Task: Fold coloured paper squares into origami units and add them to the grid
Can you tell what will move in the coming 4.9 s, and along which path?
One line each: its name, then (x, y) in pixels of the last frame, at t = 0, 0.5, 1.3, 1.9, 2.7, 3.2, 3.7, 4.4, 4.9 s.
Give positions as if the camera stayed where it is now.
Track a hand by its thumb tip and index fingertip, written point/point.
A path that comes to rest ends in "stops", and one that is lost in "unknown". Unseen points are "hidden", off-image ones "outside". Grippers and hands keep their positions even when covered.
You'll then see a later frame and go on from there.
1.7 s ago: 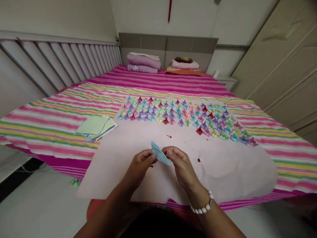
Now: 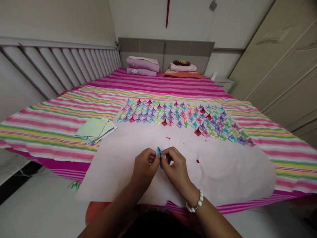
light blue origami paper: (160, 155) (160, 157) (165, 151) (160, 153) (158, 160) (160, 155) stops
left hand: (162, 157)/(160, 158) (159, 157)/(160, 152) (160, 152)/(158, 154) (162, 148)/(160, 154) (159, 148)/(158, 157) (158, 157)/(155, 152) (157, 158)/(158, 155) (161, 159)/(158, 157) (159, 161)/(159, 152)
right hand: (163, 155)/(161, 158) (164, 155)/(160, 153) (163, 156)/(163, 153) (158, 159)/(159, 162) (163, 155)/(163, 161) (166, 152)/(166, 153) (163, 158)/(163, 154) (164, 157)/(164, 155) (161, 159)/(163, 153)

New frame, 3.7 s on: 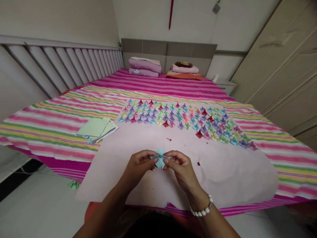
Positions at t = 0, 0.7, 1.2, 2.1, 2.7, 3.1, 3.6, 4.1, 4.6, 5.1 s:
left hand: (159, 160)/(159, 157) (162, 161)/(159, 158) (160, 162)/(161, 154) (158, 157)/(155, 162) (161, 158)/(160, 156) (160, 161)/(157, 161) (165, 160)/(162, 153) (161, 161)/(163, 149) (162, 161)/(165, 161) (161, 158)/(161, 157)
right hand: (164, 159)/(164, 155) (166, 159)/(165, 157) (163, 161)/(165, 154) (161, 160)/(163, 162) (167, 155)/(165, 159) (165, 157)/(164, 157) (164, 158)/(163, 158) (166, 157)/(164, 154) (166, 152)/(162, 153) (159, 160)/(160, 165)

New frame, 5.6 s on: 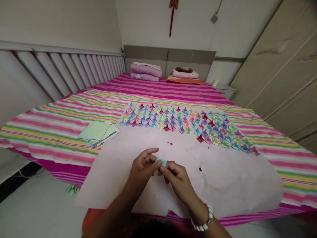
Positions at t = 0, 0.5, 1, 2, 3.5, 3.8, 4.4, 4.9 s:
left hand: (162, 161)/(158, 150) (158, 155)/(162, 163) (163, 161)/(162, 166) (161, 163)/(159, 162) (161, 165)/(157, 164) (163, 165)/(157, 157) (160, 163)/(160, 162) (161, 167)/(163, 159)
right hand: (161, 166)/(161, 176) (160, 166)/(161, 177) (165, 161)/(167, 170) (164, 166)/(164, 160) (165, 163)/(164, 155) (163, 163)/(165, 155) (163, 163)/(166, 152) (163, 166)/(168, 157)

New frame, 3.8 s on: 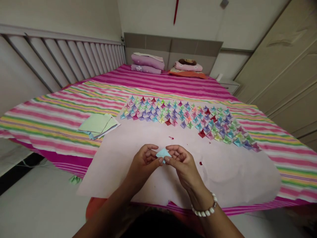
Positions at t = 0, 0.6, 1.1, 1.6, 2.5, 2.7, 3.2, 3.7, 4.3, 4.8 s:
light blue origami paper: (163, 154) (164, 154) (164, 156) (162, 157) (166, 158) (164, 161) (167, 153) (169, 150) (169, 140) (166, 139)
left hand: (165, 159)/(158, 150) (162, 156)/(161, 155) (163, 160)/(165, 153) (162, 159)/(161, 158) (164, 160)/(165, 161) (163, 157)/(160, 164) (160, 151)/(160, 152) (164, 150)/(168, 150) (167, 139)/(168, 140) (163, 137)/(163, 138)
right hand: (165, 157)/(167, 149) (165, 157)/(169, 146) (165, 159)/(170, 151) (165, 158)/(163, 155) (166, 158)/(169, 162) (165, 157)/(168, 162) (170, 148)/(171, 155) (170, 145)/(170, 153) (170, 139)/(169, 139) (171, 138)/(170, 139)

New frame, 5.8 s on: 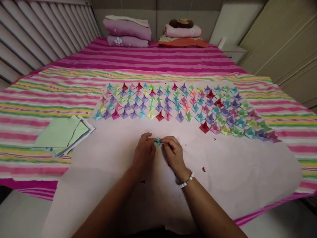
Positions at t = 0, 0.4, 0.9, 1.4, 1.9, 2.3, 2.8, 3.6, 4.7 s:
light blue origami paper: (158, 142) (158, 142) (158, 141) (158, 141) (161, 146) (189, 128) (193, 125) stops
left hand: (151, 144)/(158, 141) (152, 143)/(159, 140) (155, 144)/(159, 141) (153, 141)/(159, 141) (157, 145)/(162, 142) (150, 156)/(152, 152) (147, 160)/(149, 157) (143, 161)/(143, 150) (140, 162)/(143, 148)
right hand: (166, 144)/(160, 142) (165, 143)/(160, 142) (165, 144)/(160, 143) (163, 147)/(158, 143) (166, 150)/(160, 151) (194, 132)/(190, 131) (197, 128)/(193, 127) (213, 155)/(226, 150) (210, 152)/(219, 147)

